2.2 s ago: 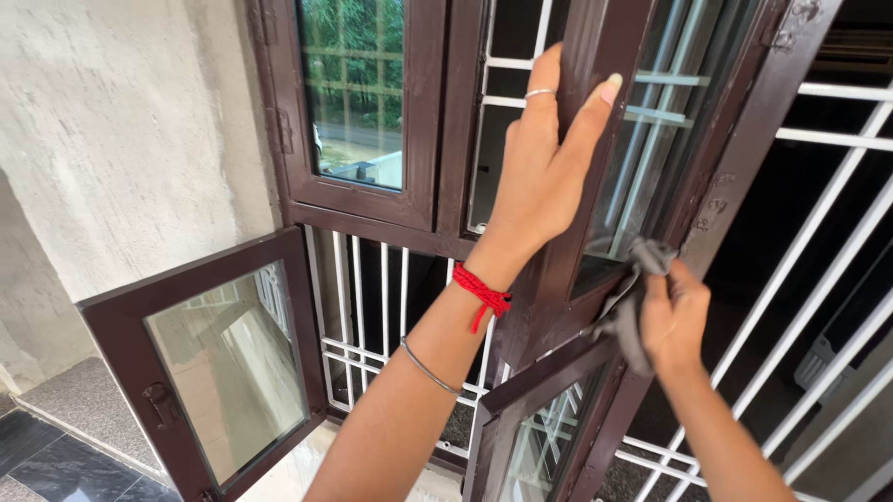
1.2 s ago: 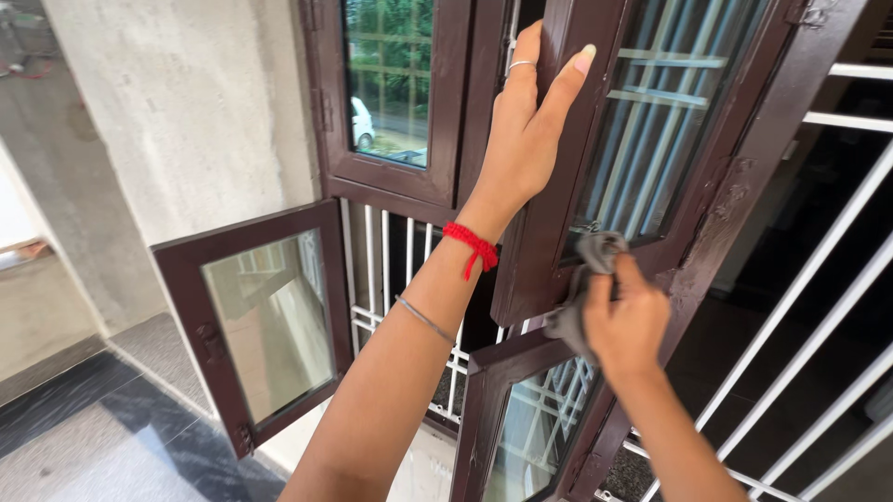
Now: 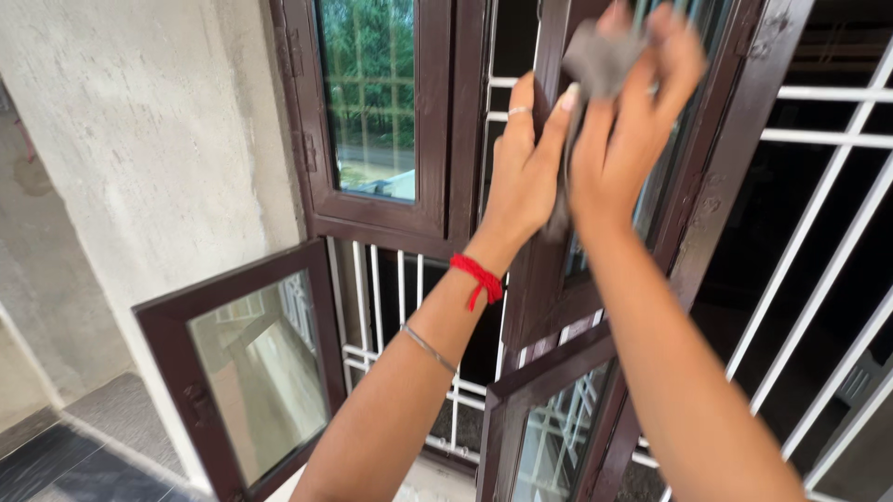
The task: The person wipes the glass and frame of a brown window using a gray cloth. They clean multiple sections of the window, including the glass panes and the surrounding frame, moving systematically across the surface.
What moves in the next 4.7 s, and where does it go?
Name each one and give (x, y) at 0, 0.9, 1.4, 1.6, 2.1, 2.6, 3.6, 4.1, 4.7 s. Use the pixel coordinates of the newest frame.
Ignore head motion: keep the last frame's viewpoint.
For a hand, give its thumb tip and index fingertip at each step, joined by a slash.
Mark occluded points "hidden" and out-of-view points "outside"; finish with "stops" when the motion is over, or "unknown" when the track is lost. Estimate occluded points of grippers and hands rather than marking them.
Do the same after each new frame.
gray cloth: (593, 77) outside outside outside outside outside outside outside outside
small brown-framed glass window sash: (628, 132) (646, 116) (645, 134) (639, 128) (644, 116) (650, 125) (635, 105) (644, 106) (647, 104)
left hand: (564, 105)/(544, 70) (533, 89)/(546, 80) outside outside outside outside outside outside outside
right hand: (606, 90)/(624, 37) outside outside outside outside outside outside outside outside

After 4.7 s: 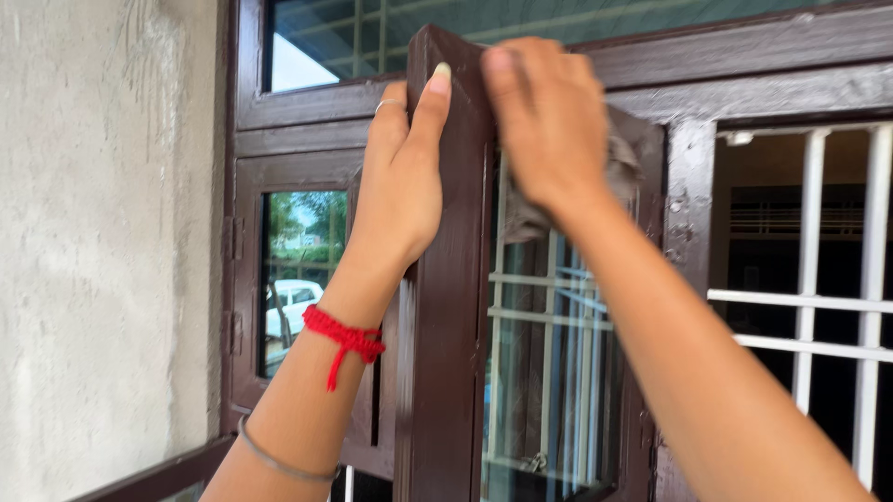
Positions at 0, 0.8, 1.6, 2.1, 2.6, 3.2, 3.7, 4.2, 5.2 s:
gray cloth: (565, 174) (642, 188) (649, 209) (648, 402) (662, 158) (650, 141) (456, 194) (462, 182) (463, 226)
small brown-framed glass window sash: (551, 328) (552, 317) (544, 335) (544, 337) (535, 324) (528, 316) (549, 351) (548, 357) (562, 360)
left hand: (434, 83)/(432, 96) (434, 79)/(416, 91) (437, 82)/(438, 92) (435, 79)/(440, 98) (438, 78)/(443, 96) (439, 80)/(422, 76) (371, 78)/(440, 81) (346, 52)/(438, 146) (349, 66)/(480, 141)
right hand: (501, 68)/(507, 62) (639, 101)/(630, 131) (649, 181)/(669, 174) (668, 349)/(677, 354) (661, 119)/(670, 104) (598, 86)/(607, 101) (398, 32)/(427, 24) (468, 91)/(472, 68) (422, 187)/(431, 65)

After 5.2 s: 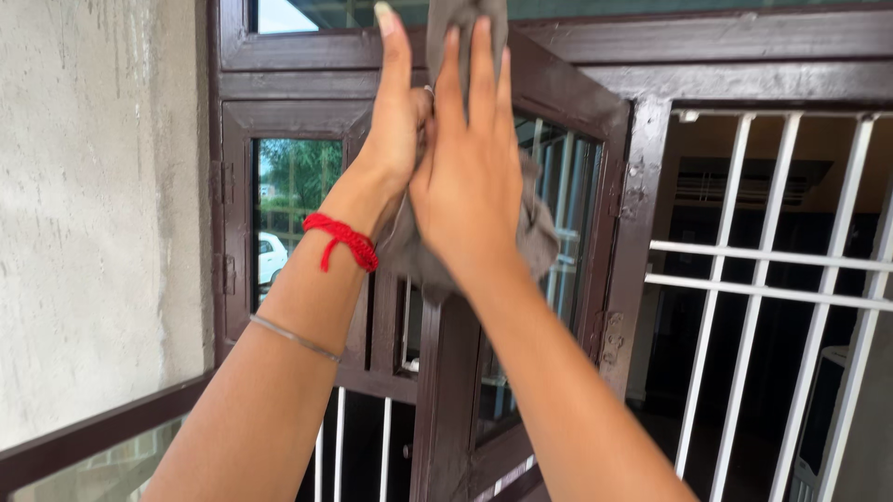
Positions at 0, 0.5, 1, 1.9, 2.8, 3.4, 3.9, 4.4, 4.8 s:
gray cloth: (467, 167) (470, 165) (455, 183) (468, 175) (477, 143) (433, 426) (440, 354) (503, 429) (502, 415)
small brown-framed glass window sash: (530, 272) (534, 281) (539, 271) (530, 272) (526, 272) (532, 262) (527, 255) (521, 267) (511, 264)
left hand: (383, 33)/(476, 101) (385, 25)/(481, 66) (352, 45)/(466, 80) (373, 62)/(466, 89) (387, 72)/(472, 92) (476, 125)/(466, 106) (447, 209)/(439, 188) (479, 285)/(458, 288) (462, 317)/(456, 322)
right hand: (437, 136)/(454, 42) (429, 145)/(438, 85) (433, 174)/(435, 113) (428, 153)/(432, 93) (441, 111)/(439, 60) (421, 441)/(425, 406) (414, 348)/(432, 301) (487, 403)/(504, 377) (501, 395)/(513, 356)

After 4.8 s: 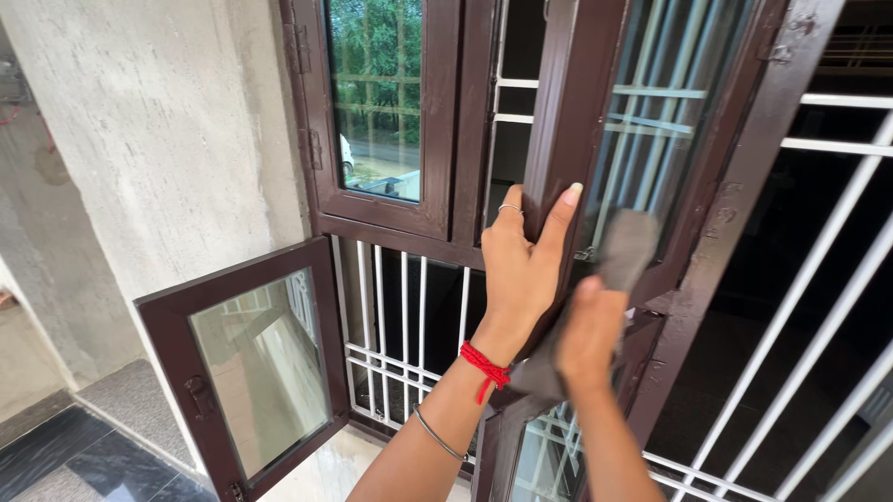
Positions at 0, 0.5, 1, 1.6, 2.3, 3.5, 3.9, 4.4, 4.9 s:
gray cloth: (597, 300) (614, 308) (661, 200) (616, 327) (642, 202) (620, 350) (599, 266) (709, 213) (664, 177)
small brown-framed glass window sash: (645, 125) (644, 125) (671, 129) (657, 126) (652, 128) (653, 142) stops
left hand: (571, 193)/(558, 199) (572, 193)/(553, 206) (573, 198)/(551, 221) (574, 194)/(554, 213) (572, 195)/(544, 214) (565, 201)/(530, 198) (563, 205)/(539, 210) (563, 205)/(536, 204) (561, 206)/(533, 206)
right hand: (602, 280)/(614, 239) (602, 282)/(615, 262) (644, 173)/(639, 156) (634, 273)/(639, 268) (665, 167)/(695, 165) (611, 350)/(621, 330) (576, 260)/(592, 241) (741, 173)/(763, 172) (596, 207)/(611, 159)

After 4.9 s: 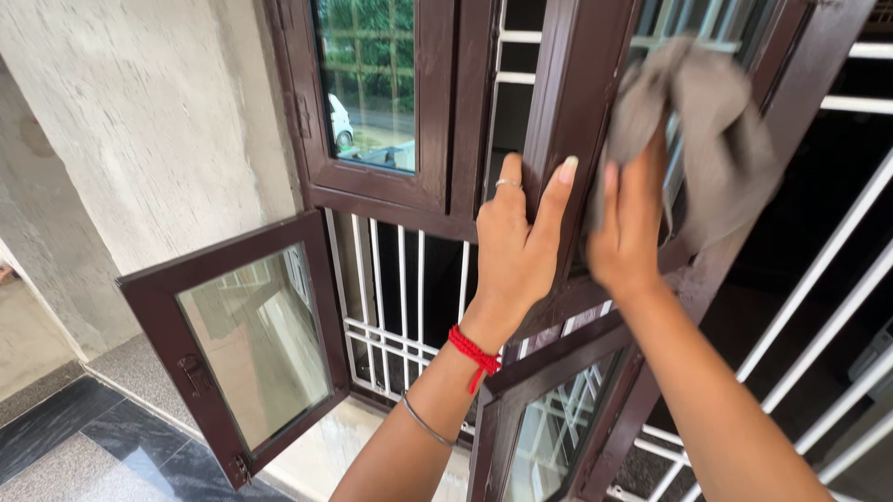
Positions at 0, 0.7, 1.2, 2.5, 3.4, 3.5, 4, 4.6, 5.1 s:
gray cloth: (691, 132) (692, 334) (749, 241) (589, 400) (617, 328) (656, 331) (659, 322) (592, 454) (867, 416)
small brown-framed glass window sash: (677, 84) (666, 134) (683, 73) (691, 79) (685, 89) (682, 98) (691, 82) (686, 118) outside
left hand: (568, 169)/(536, 170) (575, 164)/(539, 157) (577, 165)/(544, 165) (582, 162)/(554, 177) (585, 161)/(553, 177) (585, 162)/(553, 169) (584, 165)/(552, 167) (586, 204)/(550, 177) (890, 403)/(873, 328)
right hand: (609, 170)/(628, 113) (650, 315)/(643, 286) (806, 144)/(810, 124) (638, 306)/(622, 267) (653, 292)/(635, 262) (705, 269)/(684, 240) (689, 262)/(687, 236) (626, 348)/(628, 326) outside/(877, 360)

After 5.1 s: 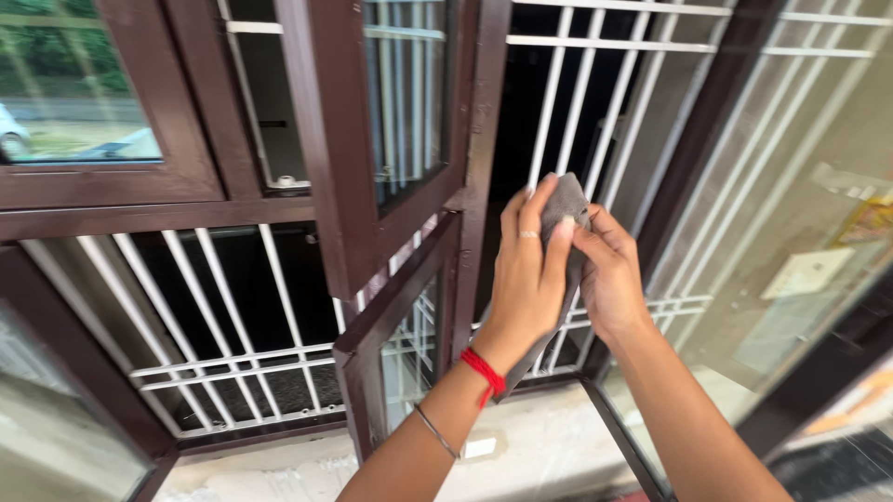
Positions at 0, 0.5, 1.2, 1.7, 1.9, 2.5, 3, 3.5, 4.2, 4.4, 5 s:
gray cloth: (561, 244) (673, 269) outside outside outside (883, 242) (861, 282) outside (771, 305) (812, 254) (828, 272)
tall brown-framed glass window sash: (774, 230) (816, 222) outside (878, 197) (846, 202) (857, 176) (853, 176) (866, 176) (837, 199) (855, 186) outside
left hand: (565, 229)/(550, 188) (682, 235)/(667, 218) outside outside outside (886, 209)/outside (864, 272)/(862, 252) outside (801, 286)/(795, 277) (822, 209)/(811, 203) (830, 252)/(829, 241)
right hand: (573, 221)/(559, 209) outside outside outside outside outside outside outside outside outside outside

